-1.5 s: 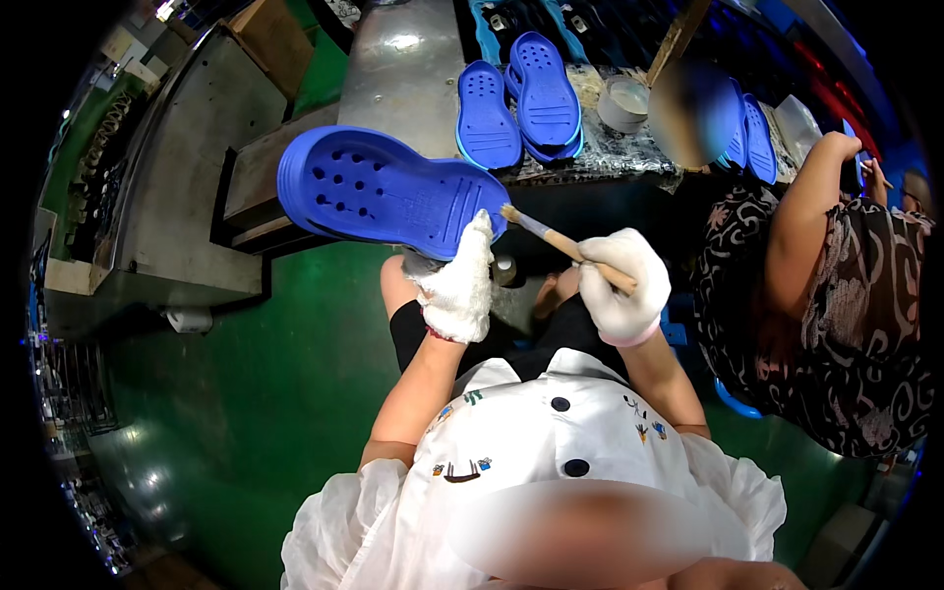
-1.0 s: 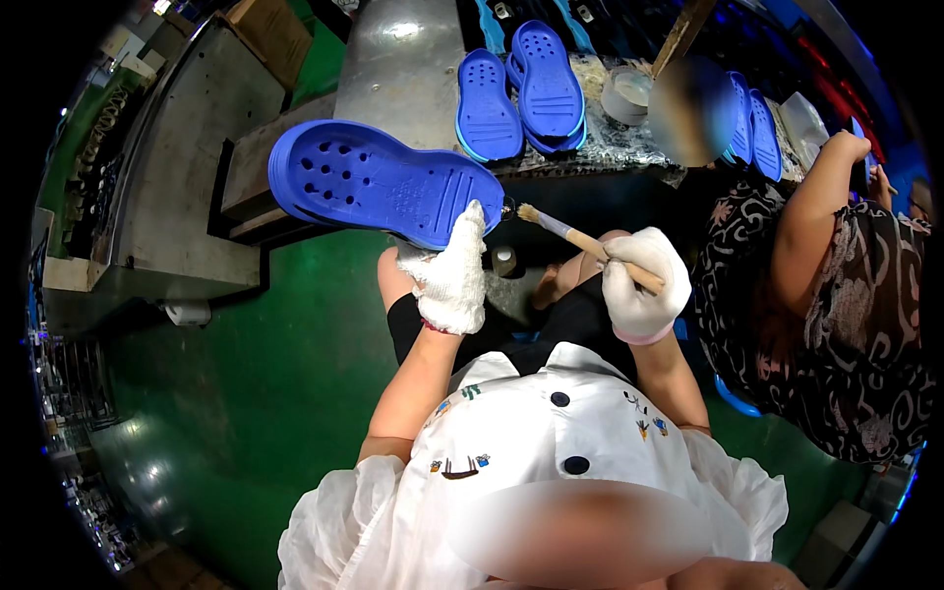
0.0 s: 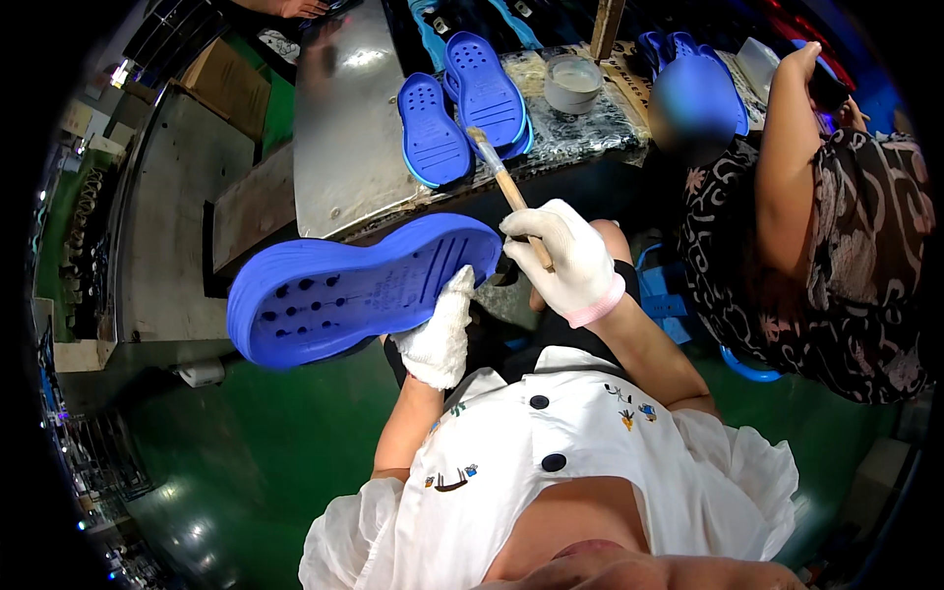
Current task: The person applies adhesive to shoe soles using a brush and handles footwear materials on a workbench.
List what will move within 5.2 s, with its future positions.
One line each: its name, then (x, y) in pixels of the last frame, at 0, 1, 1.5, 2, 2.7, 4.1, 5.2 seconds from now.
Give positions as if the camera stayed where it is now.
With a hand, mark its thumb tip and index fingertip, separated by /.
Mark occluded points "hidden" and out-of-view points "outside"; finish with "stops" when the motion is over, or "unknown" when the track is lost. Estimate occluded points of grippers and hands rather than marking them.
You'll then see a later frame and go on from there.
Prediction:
wooden-handled glue brush: (509, 192) (588, 185) (585, 74) (582, 79) stops
blue shoe sole: (361, 291) (417, 118) stops
left hand: (467, 276)/(461, 269) (363, 151)/(370, 150) (370, 154)/(372, 148) (373, 152)/(378, 147) (366, 151)/(373, 148) (500, 288)/(496, 298) (393, 247)/(399, 241)
right hand: (511, 248)/(509, 230) (582, 252)/(584, 224) (592, 107)/(599, 84) (581, 116)/(600, 81) (534, 185)/(537, 173) (571, 169)/(578, 173) (584, 166)/(572, 164)

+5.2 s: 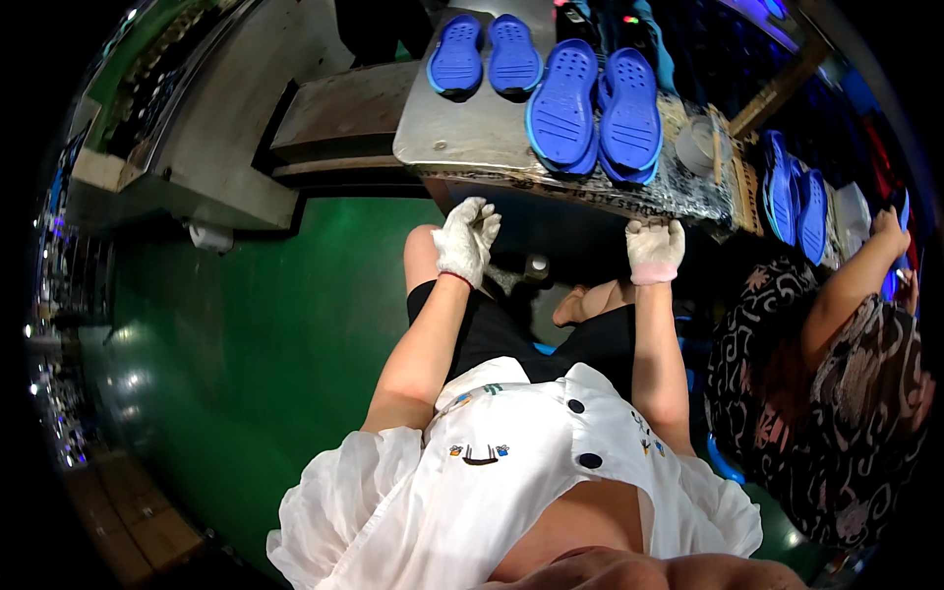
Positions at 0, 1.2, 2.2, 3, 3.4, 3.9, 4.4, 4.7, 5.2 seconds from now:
strip of printed clear tape: (509, 180) (509, 180) (505, 167) (506, 170) (501, 170) (491, 175) (481, 174) (516, 175) (508, 180)
left hand: (473, 204)/(480, 202) (458, 207)/(465, 202) (460, 164)/(475, 165) (460, 157)/(476, 168) (457, 161)/(470, 181) (452, 160)/(467, 180) (436, 156)/(441, 182) (483, 201)/(483, 188) (509, 251)/(513, 255)
right hand: (675, 221)/(667, 214) (524, 180)/(514, 175) (523, 170)/(501, 175) (528, 169)/(502, 170) (522, 169)/(498, 174) (517, 176)/(502, 179) (511, 177)/(499, 178) (510, 177)/(494, 176) (517, 196)/(502, 194)

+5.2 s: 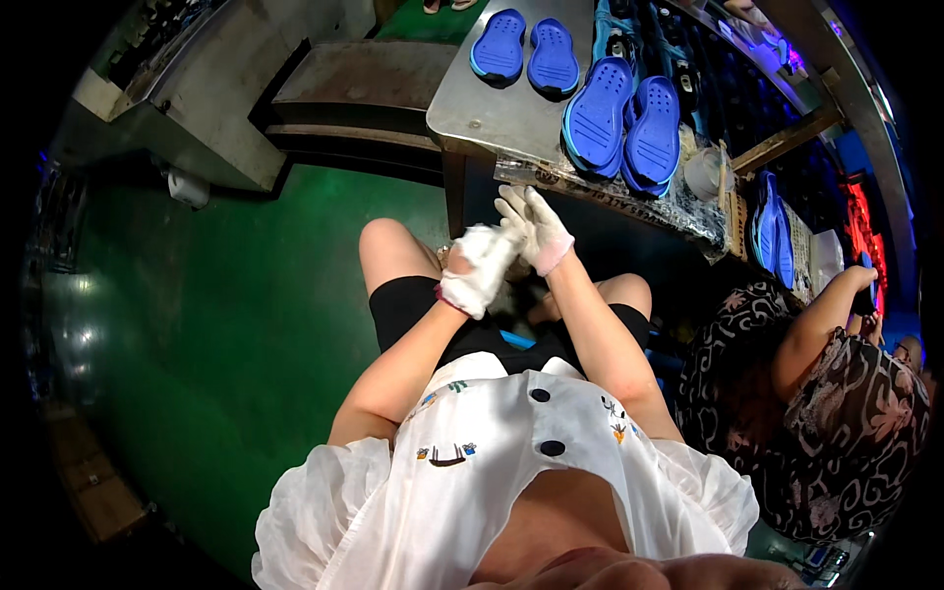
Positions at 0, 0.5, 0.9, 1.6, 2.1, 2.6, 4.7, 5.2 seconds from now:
strip of printed clear tape: (524, 173) (478, 201) (502, 174) hidden hidden hidden (562, 216) (525, 259)
left hand: (520, 239)/(519, 245) (457, 184)/(465, 198) (505, 139)/(505, 155) (516, 137)/(492, 156) (525, 140)/(511, 158) (455, 194)/(464, 217) (476, 205)/(490, 216) (511, 224)/(533, 246)
right hand: (531, 189)/(513, 186) (512, 151)/(496, 156) (508, 158)/(506, 166) (514, 157)/(504, 158) (529, 150)/(506, 146) (490, 172)/(504, 150) (570, 254)/(561, 258) (534, 269)/(531, 268)

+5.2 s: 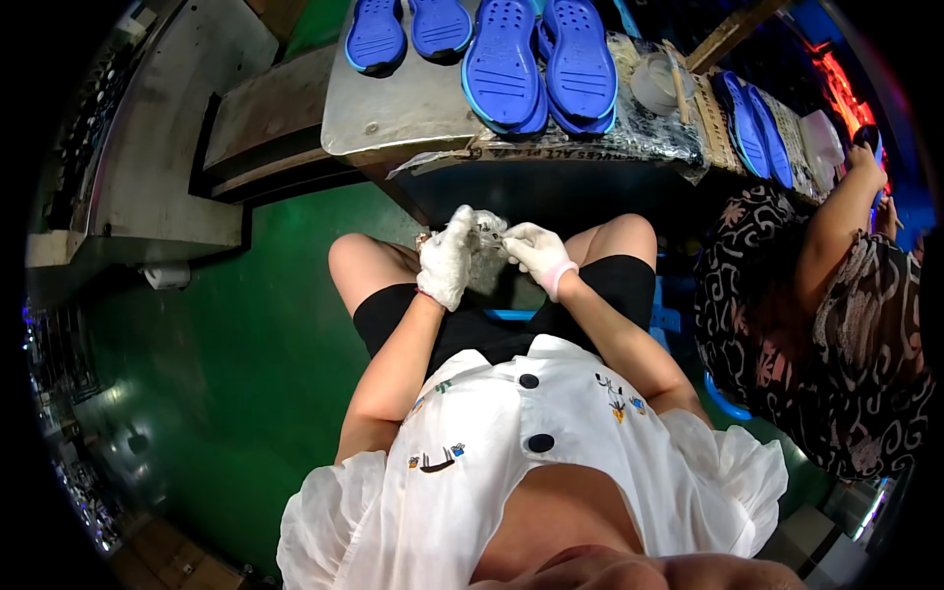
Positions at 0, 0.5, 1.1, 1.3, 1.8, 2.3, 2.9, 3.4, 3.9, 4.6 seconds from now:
wooden-handled glue brush: (679, 86) (679, 86) (679, 86) (679, 86) (679, 86) (679, 86) (725, 86) (715, 76) (717, 107) (602, 186)
blue shoe sole: (440, 24) (440, 24) (440, 24) (440, 24) (440, 24) (445, 8) (432, 32) (408, 61) (339, 63) (391, 81)
strip of printed clear tape: (491, 236) (574, 144) outside hidden hidden hidden hidden hidden hidden hidden
left hand: (461, 207)/(494, 220) (430, 201)/(462, 221) (448, 210)/(463, 224) (456, 208)/(468, 222) (493, 229)/(499, 224) (448, 61)/(445, 44) (418, 100)/(424, 82) (364, 82)/(363, 81) (398, 95)/(375, 75) (480, 137)/(436, 124)
right hand: (504, 243)/(501, 242) (612, 173)/(610, 155) outside outside (604, 123)/(584, 106) (678, 137)/(703, 104) (721, 93)/(731, 87) (726, 65)/(727, 72) (745, 130)/(747, 122) (615, 202)/(625, 186)

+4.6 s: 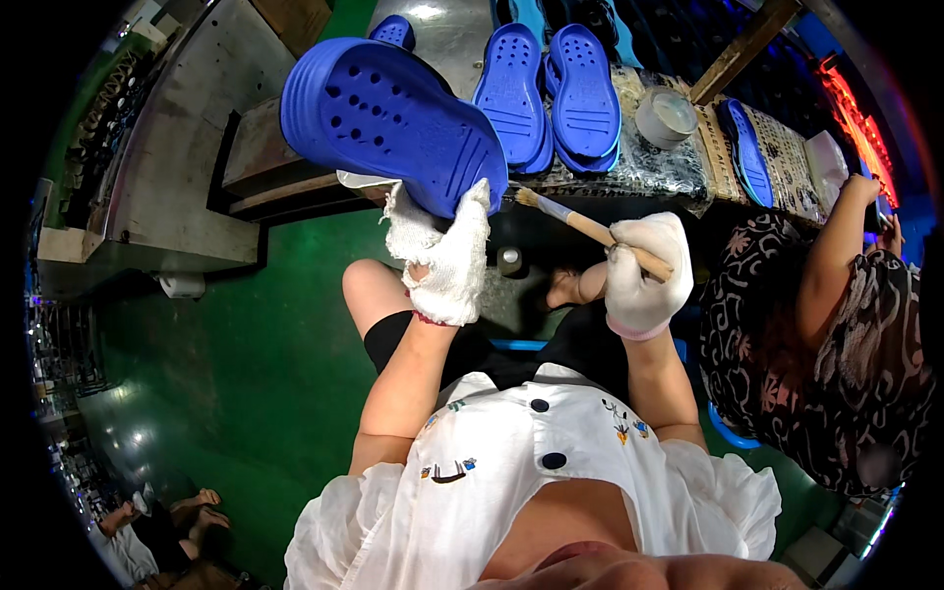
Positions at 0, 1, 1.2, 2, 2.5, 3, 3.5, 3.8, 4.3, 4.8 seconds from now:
wooden-handled glue brush: (593, 230) (606, 219) (612, 216) (698, 229) (726, 133) (728, 117) (705, 202) (625, 210) (621, 214) (623, 218)
blue shoe sole: (395, 127) (408, 124) (412, 123) (581, 64) (590, 75) stops
blue shoe sole: (391, 35) (391, 35) (391, 35) (391, 35) (391, 35) (373, 68) (341, 72) (406, 80) (441, 84) (466, 83)
left hand: (480, 180)/(439, 167) (487, 177)/(453, 161) (494, 178)/(461, 161) (586, 105)/(546, 59) (391, 51)/(351, 41) (340, 91)/(338, 105) (390, 120)/(356, 115) (478, 150)/(430, 138) (493, 162)/(453, 145) (517, 161)/(479, 146)
right hand: (608, 243)/(616, 229) (621, 231)/(632, 220) (631, 229)/(639, 218) (726, 258)/(736, 237) (748, 142)/(751, 138) (736, 118)/(743, 117) (731, 230)/(737, 211) (647, 232)/(661, 213) (641, 231)/(650, 216) (642, 229)/(650, 217)

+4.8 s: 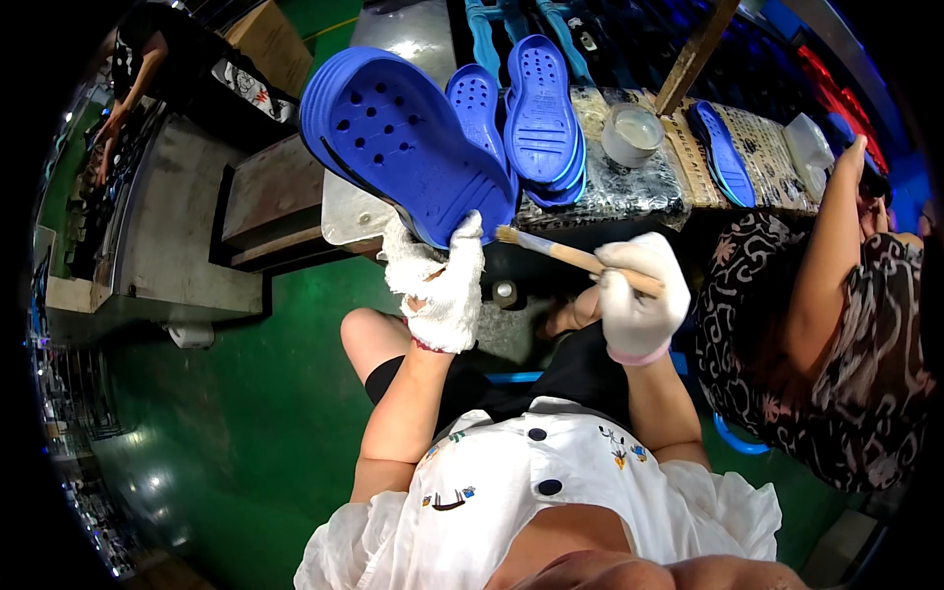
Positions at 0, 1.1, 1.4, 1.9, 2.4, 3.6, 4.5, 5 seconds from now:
wooden-handled glue brush: (578, 260) (576, 291) (562, 302) (663, 129) (650, 134) stops
blue shoe sole: (541, 109) (541, 109) (541, 109) (541, 109) (541, 109) (537, 188) (770, 166) (768, 162)
blue shoe sole: (409, 147) (469, 129) (471, 127) (471, 127) (471, 127) (444, 222) (741, 148) (726, 144)
stack of blue shoe soles: (549, 143) (549, 143) (549, 143) (549, 143) (549, 143) (540, 203) (768, 176) (764, 171)
stack of blue shoe soles: (482, 125) (482, 125) (482, 125) (482, 125) (482, 125) (455, 235) (734, 151) (719, 151)
left hand: (472, 214)/(435, 203) (430, 144)/(426, 140) (451, 175)/(414, 149) (418, 171)/(420, 159) (415, 171)/(418, 159) (438, 260)/(424, 234) (737, 178)/(716, 156) (722, 239)/(713, 187)
right hand: (604, 265)/(607, 255) (602, 289)/(600, 281) (584, 295)/(583, 289) (664, 163)/(673, 143) (644, 189)/(679, 161) (529, 252)/(559, 218) (853, 145)/(856, 154) (750, 220)/(763, 220)

